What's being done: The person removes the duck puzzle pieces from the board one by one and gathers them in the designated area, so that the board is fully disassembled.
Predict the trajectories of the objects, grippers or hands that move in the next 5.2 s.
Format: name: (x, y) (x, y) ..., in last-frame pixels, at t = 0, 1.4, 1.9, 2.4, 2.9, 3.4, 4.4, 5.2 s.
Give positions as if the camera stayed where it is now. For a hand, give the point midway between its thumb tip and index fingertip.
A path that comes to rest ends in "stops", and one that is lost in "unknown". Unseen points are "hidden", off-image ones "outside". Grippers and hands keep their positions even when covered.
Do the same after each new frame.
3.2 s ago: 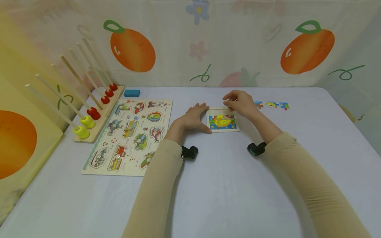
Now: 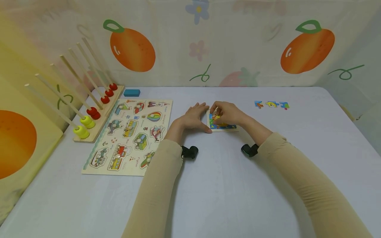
blue and yellow duck-tail puzzle piece: (213, 118) (213, 116) (217, 109) (230, 106) (244, 106) (254, 109) (261, 114) (261, 114)
right hand: (209, 117) (211, 114) (214, 108) (227, 105) (240, 105) (250, 107) (258, 111) (258, 111)

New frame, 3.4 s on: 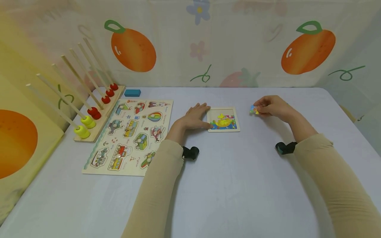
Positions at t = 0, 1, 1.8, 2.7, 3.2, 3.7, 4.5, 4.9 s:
blue and yellow duck-tail puzzle piece: (254, 110) (261, 114) stops
right hand: (251, 108) (258, 112) (258, 111) (244, 105) (231, 108) (222, 112) (220, 119) (220, 119)

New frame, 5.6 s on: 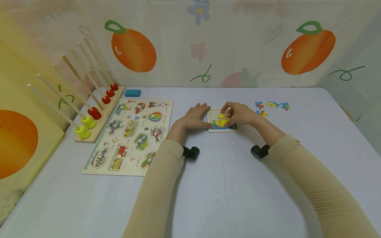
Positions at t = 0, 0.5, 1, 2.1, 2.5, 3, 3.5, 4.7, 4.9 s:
yellow duck-body puzzle piece: (222, 118) (222, 117) (222, 117) (227, 115) (233, 112) (248, 107) (263, 108) (275, 115) (275, 115)
right hand: (220, 119) (220, 118) (220, 117) (224, 111) (230, 108) (245, 104) (260, 104) (272, 111) (272, 111)

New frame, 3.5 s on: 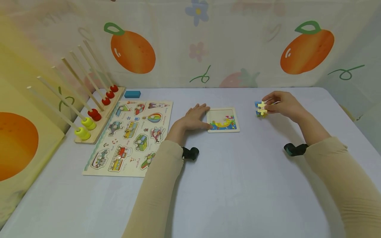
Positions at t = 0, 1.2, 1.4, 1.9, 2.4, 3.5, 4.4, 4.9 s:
yellow duck-body puzzle piece: (262, 108) (274, 115) stops
right hand: (259, 105) (271, 111) (271, 111) (271, 111) (270, 110) (257, 106) (235, 109) (228, 113)

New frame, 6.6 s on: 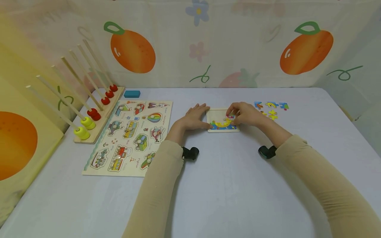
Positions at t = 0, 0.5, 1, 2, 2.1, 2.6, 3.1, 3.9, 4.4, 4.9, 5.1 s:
pink and yellow puzzle piece: (230, 118) (230, 118) (230, 117) (229, 116) (229, 116) (237, 111) (259, 106) (278, 108) (285, 111) (286, 115) (286, 115)
right hand: (226, 119) (226, 118) (226, 118) (226, 118) (226, 118) (233, 112) (254, 106) (272, 106) (279, 110) (279, 113) (283, 113)

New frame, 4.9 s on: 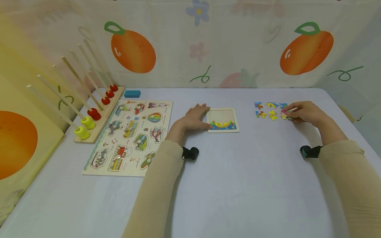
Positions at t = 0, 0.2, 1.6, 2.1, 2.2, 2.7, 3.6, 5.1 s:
right hand: (280, 113) (283, 114) (280, 107) (265, 105) (260, 105) (244, 107) (223, 115) (210, 125)

